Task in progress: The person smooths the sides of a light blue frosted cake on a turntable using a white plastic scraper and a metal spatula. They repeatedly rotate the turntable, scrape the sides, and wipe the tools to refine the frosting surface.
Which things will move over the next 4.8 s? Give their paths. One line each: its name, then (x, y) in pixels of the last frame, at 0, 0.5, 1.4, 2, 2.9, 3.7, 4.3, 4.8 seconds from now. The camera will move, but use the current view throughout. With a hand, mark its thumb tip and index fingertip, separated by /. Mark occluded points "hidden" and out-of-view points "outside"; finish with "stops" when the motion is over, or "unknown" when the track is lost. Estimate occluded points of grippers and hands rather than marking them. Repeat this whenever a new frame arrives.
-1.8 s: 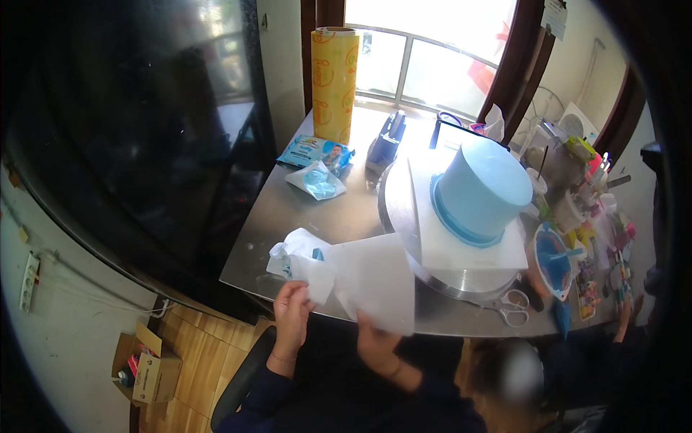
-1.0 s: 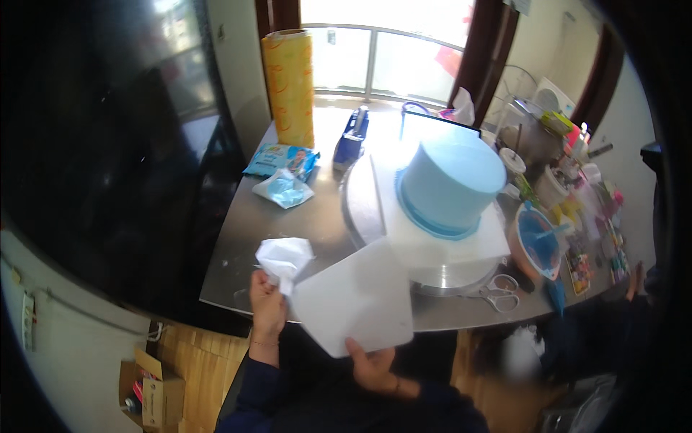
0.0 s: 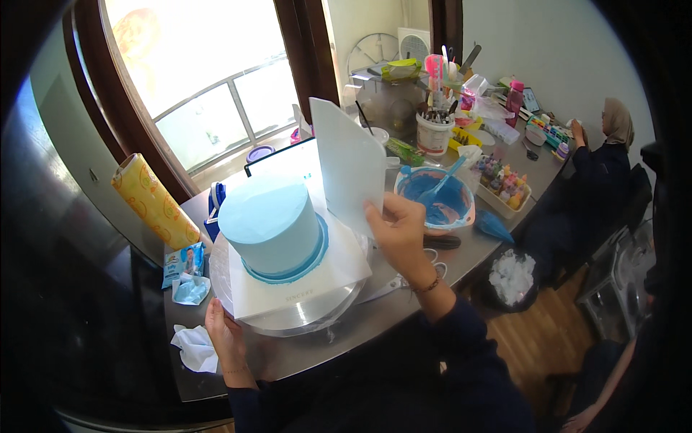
white plastic scraper: (350, 165) (331, 181) (329, 187) (324, 192) (332, 194) (330, 197) (330, 198) (337, 202)
left hand: (215, 300)/(221, 294) (221, 309)/(225, 302) (264, 327)/(264, 310) (316, 346)/(315, 323) (322, 362)/(315, 319) (304, 355)/(286, 317) (332, 364)/(323, 325) (307, 348)/(290, 314)
right hand: (366, 206)/(364, 202) (351, 224)/(349, 216) (345, 235)/(345, 229) (340, 240)/(338, 235) (347, 250)/(347, 246) (345, 251)/(343, 245) (344, 258)/(343, 253) (349, 260)/(348, 255)

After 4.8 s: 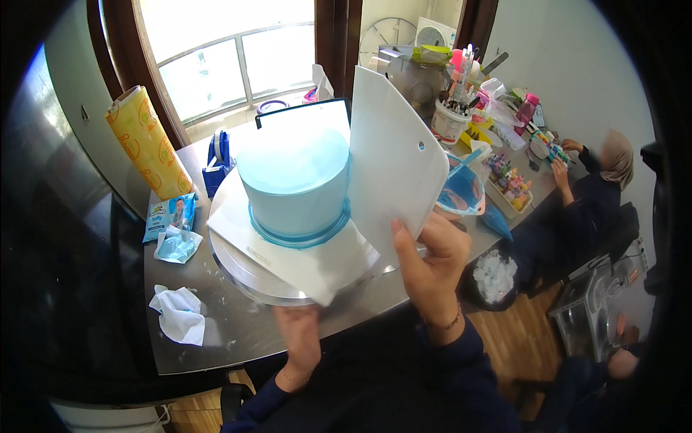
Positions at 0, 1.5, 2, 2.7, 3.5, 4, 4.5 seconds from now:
white plastic scraper: (394, 160) (388, 164) (395, 165) (392, 167) (505, 236) (499, 255) (480, 302)
round metal turntable: (297, 234) (292, 235) (296, 235) (295, 232) (302, 223) (302, 217) (301, 217)
left hand: (314, 322)/(295, 282) (359, 348)/(347, 292) (329, 331)/(297, 286) (364, 345)/(361, 293) (292, 321)/(277, 277) (305, 342)/(292, 288) (244, 360)/(220, 342)
right hand: (397, 225)/(397, 219) (390, 234)/(391, 227) (396, 234)/(396, 224) (390, 234)/(392, 226) (525, 288)/(519, 271) (514, 300)/(518, 278) (491, 347)/(503, 304)

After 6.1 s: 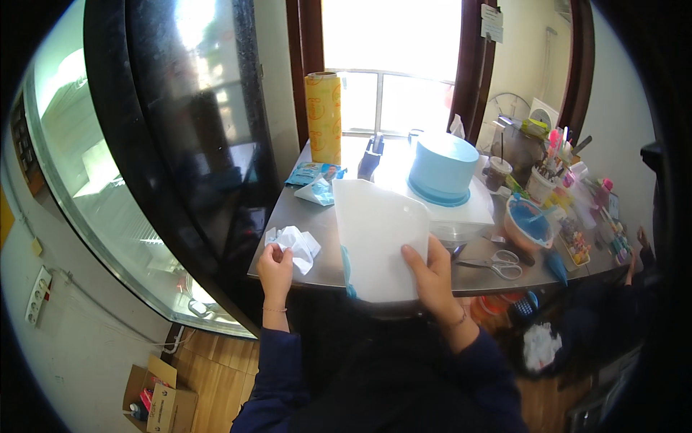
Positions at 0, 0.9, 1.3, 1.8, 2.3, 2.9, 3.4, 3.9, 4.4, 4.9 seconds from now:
white plastic scraper: (383, 242) (467, 275) (522, 303) (590, 333) (584, 408) (574, 388) (522, 314) (440, 296) (489, 286) (505, 284)
crumpled white wipe: (294, 248) (409, 295) (463, 331) (498, 354) (506, 348) hidden hidden hidden hidden hidden
left hand: (287, 247)/(282, 250) (408, 273)/(410, 267) (481, 314)/(486, 311) (503, 350)/(504, 348) (527, 340)/(524, 338) (494, 361)/(499, 354) (415, 383)/(423, 361) (391, 362)/(381, 348) (417, 323)/(423, 317) (379, 221)/(390, 218)
right hand: (407, 248)/(402, 235) (496, 276)/(490, 259) (545, 320)/(543, 305) (594, 365)/(597, 351) (579, 430)/(579, 426) (571, 409)/(572, 407) (538, 336)/(538, 328) (471, 297)/(465, 288) (515, 295)/(507, 285) (530, 297)/(524, 284)

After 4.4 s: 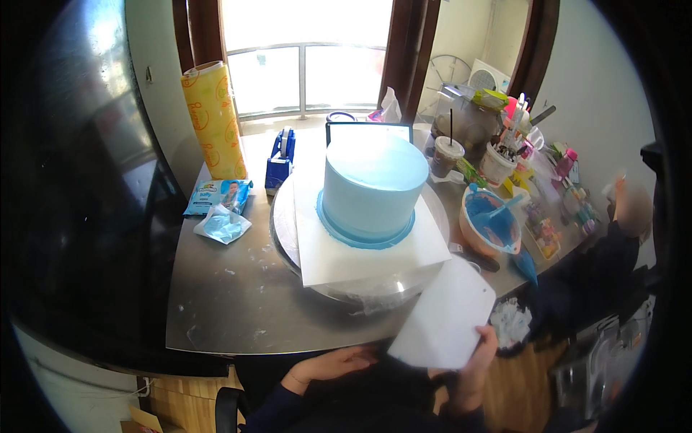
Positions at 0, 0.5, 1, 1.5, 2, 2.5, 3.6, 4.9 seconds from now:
white plastic scraper: (447, 316) (466, 313) (449, 314) (431, 322) (430, 325) (467, 306) (491, 289) (477, 180)
light blue cake on white board: (372, 192) (368, 190) (355, 190) (348, 196) (339, 199) (352, 194) (366, 187) (355, 186)
round metal turntable: (361, 233) (359, 229) (353, 229) (347, 236) (342, 240) (349, 232) (360, 229) (350, 233)
left hand: (365, 364)/(373, 350) (292, 271)/(306, 260) (268, 263)/(280, 247) (304, 303)/(313, 279) (309, 313)/(318, 294) (304, 299)/(317, 279) (282, 266)/(292, 274) (257, 223)/(274, 215)
right hand: (480, 327)/(469, 311) (499, 328)/(491, 309) (478, 335)/(472, 325) (456, 339)/(449, 327) (456, 336)/(443, 328) (494, 319)/(487, 303) (510, 319)/(508, 299) (479, 225)/(482, 210)

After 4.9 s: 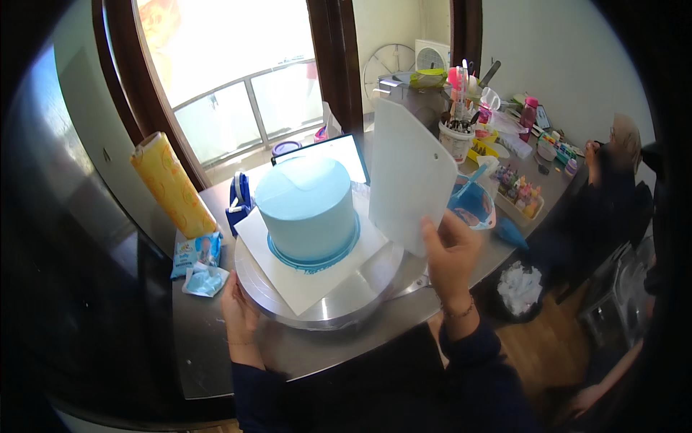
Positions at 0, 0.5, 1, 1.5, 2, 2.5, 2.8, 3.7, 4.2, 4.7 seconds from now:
white plastic scraper: (410, 176) (380, 178) (378, 180) (377, 181) (386, 185) (391, 187) (390, 190) (383, 193) (391, 196) (390, 193)
left hand: (230, 272)/(243, 260) (230, 276)/(242, 264) (283, 325)/(290, 308) (351, 363)/(346, 323) (350, 364)/(347, 327) (354, 366)/(353, 326) (334, 355)/(319, 314) (347, 354)/(327, 312) (360, 355)/(348, 317) (357, 352)/(340, 311)
right hand: (425, 222)/(425, 205) (400, 226)/(401, 205) (396, 230)/(399, 211) (394, 234)/(396, 216) (400, 238)/(402, 217) (406, 240)/(408, 222) (403, 241)/(406, 223) (396, 248)/(398, 228) (401, 253)/(406, 233) (400, 250)/(405, 227)

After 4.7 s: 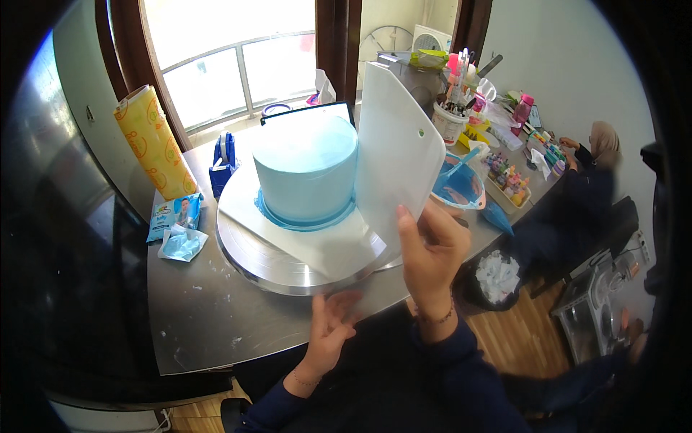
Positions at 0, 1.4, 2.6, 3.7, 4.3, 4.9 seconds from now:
white plastic scraper: (396, 152) (398, 158) (388, 194) (488, 256) (495, 255) (209, 359)
left hand: (344, 324)/(327, 279) (335, 319)/(312, 280) (351, 327)/(332, 284) (294, 283)/(296, 267) (299, 297)/(300, 284) (334, 373)/(338, 363)
right hand: (402, 212)/(409, 189) (403, 221)/(406, 202) (418, 272)/(421, 257) (517, 286)/(516, 271) (512, 290)/(515, 268) (222, 351)/(219, 344)

